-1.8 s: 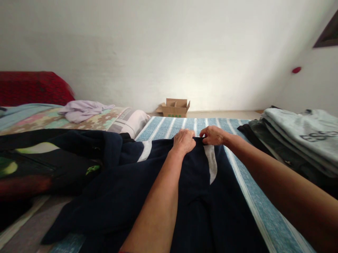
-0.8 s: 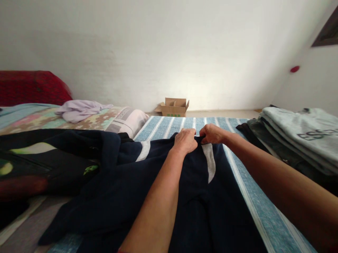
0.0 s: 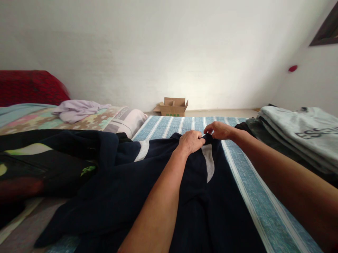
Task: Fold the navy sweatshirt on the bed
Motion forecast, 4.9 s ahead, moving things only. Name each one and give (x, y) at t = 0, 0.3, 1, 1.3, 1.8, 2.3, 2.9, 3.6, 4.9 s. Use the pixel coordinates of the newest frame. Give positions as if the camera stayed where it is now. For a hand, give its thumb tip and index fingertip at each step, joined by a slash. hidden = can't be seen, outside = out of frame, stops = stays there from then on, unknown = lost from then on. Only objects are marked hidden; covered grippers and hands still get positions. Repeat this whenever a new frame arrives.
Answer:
right hand: (216, 136)/(203, 136) (215, 136)/(205, 136) (212, 140)/(208, 138) (213, 141)/(204, 136) (210, 143)/(207, 140) (211, 141)/(206, 139) (214, 144)/(211, 143) (210, 144)/(206, 141) (209, 144)/(207, 146)

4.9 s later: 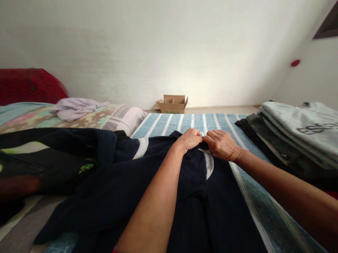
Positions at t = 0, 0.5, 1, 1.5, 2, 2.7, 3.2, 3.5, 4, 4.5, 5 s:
left hand: (202, 141)/(201, 142) (202, 141)/(202, 141) (202, 141)/(203, 139) (201, 139)/(202, 138) (202, 139)/(203, 141) (202, 142)/(204, 142) (202, 141)/(203, 136) (203, 141)/(202, 134) (204, 144)/(203, 142) (206, 147)/(206, 146) (207, 147)/(202, 144)
right hand: (208, 141)/(206, 143) (209, 144)/(206, 142) (210, 143)/(204, 142) (210, 142)/(203, 141) (207, 142)/(204, 141) (209, 142)/(205, 143) (209, 139)/(204, 139) (211, 140)/(201, 140) (211, 143)/(207, 145) (212, 146)/(207, 147) (212, 147)/(206, 147)

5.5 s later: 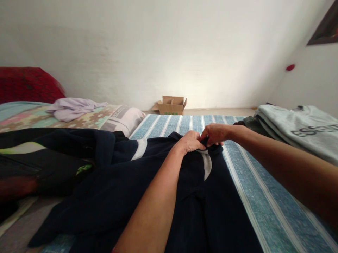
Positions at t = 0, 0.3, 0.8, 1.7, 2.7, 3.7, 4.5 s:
navy sweatshirt with grey stripes: (182, 199) (182, 199) (182, 199) (183, 199) (177, 192) (175, 190) (180, 195)
left hand: (205, 149)/(202, 148) (205, 146)/(202, 150) (207, 145)/(203, 148) (207, 139)/(205, 143) (211, 146)/(209, 147) (215, 150)/(215, 151) (209, 140)/(210, 138)
right hand: (210, 146)/(201, 145) (210, 146)/(206, 147) (212, 144)/(202, 142) (210, 140)/(209, 143) (206, 141)/(206, 141) (204, 144)/(202, 144) (213, 136)/(208, 138)

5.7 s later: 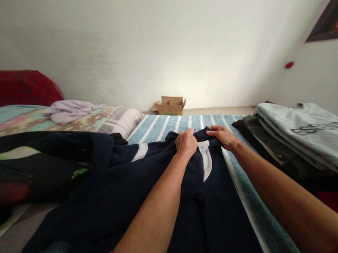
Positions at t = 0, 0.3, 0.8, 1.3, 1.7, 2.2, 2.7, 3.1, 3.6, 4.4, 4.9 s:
navy sweatshirt with grey stripes: (183, 199) (183, 200) (184, 201) (183, 200) (179, 197) (178, 199) (179, 199) (179, 200) (179, 199) (176, 195) (156, 237)
left hand: (192, 137)/(194, 133) (193, 136)/(194, 129) (192, 139)/(195, 135) (189, 138)/(192, 132) (171, 131)/(171, 127) (170, 141)/(168, 141) (164, 134)/(168, 128) (164, 132)/(167, 128) (164, 135)/(167, 132) (178, 140)/(180, 137) outside/(213, 221)
right hand: (206, 133)/(207, 133) (206, 133)/(207, 133) (205, 136)/(204, 136) (200, 141)/(198, 144) (199, 142)/(198, 146) (199, 143)/(199, 147) (199, 143)/(199, 148) (200, 143)/(198, 147) (199, 142)/(198, 148) (201, 143)/(199, 143) (255, 250)/(240, 245)

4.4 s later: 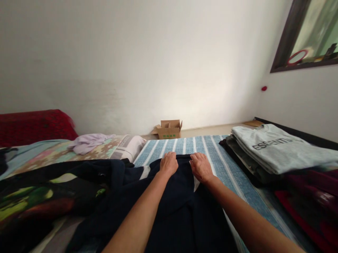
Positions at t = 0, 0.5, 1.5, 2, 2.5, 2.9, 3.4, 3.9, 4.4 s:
navy sweatshirt with grey stripes: (175, 208) outside outside stops
left hand: (175, 161)/(176, 158) outside/(200, 220) outside/(199, 228) outside/(199, 229) outside/(199, 230) outside/(199, 230) outside/(200, 231) outside/(200, 231) outside/(199, 230)
right hand: (192, 161)/(191, 162) (221, 230)/(214, 231) (230, 245)/(227, 228) (230, 244)/(227, 227) (232, 246)/(227, 231) (232, 246)/(227, 232) (233, 248)/(228, 234) stops

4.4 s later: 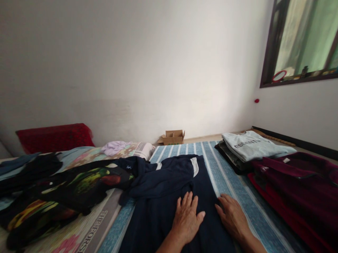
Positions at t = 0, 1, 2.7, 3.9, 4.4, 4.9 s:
navy sweatshirt with grey stripes: (170, 193) (170, 193) (170, 193) (172, 205) stops

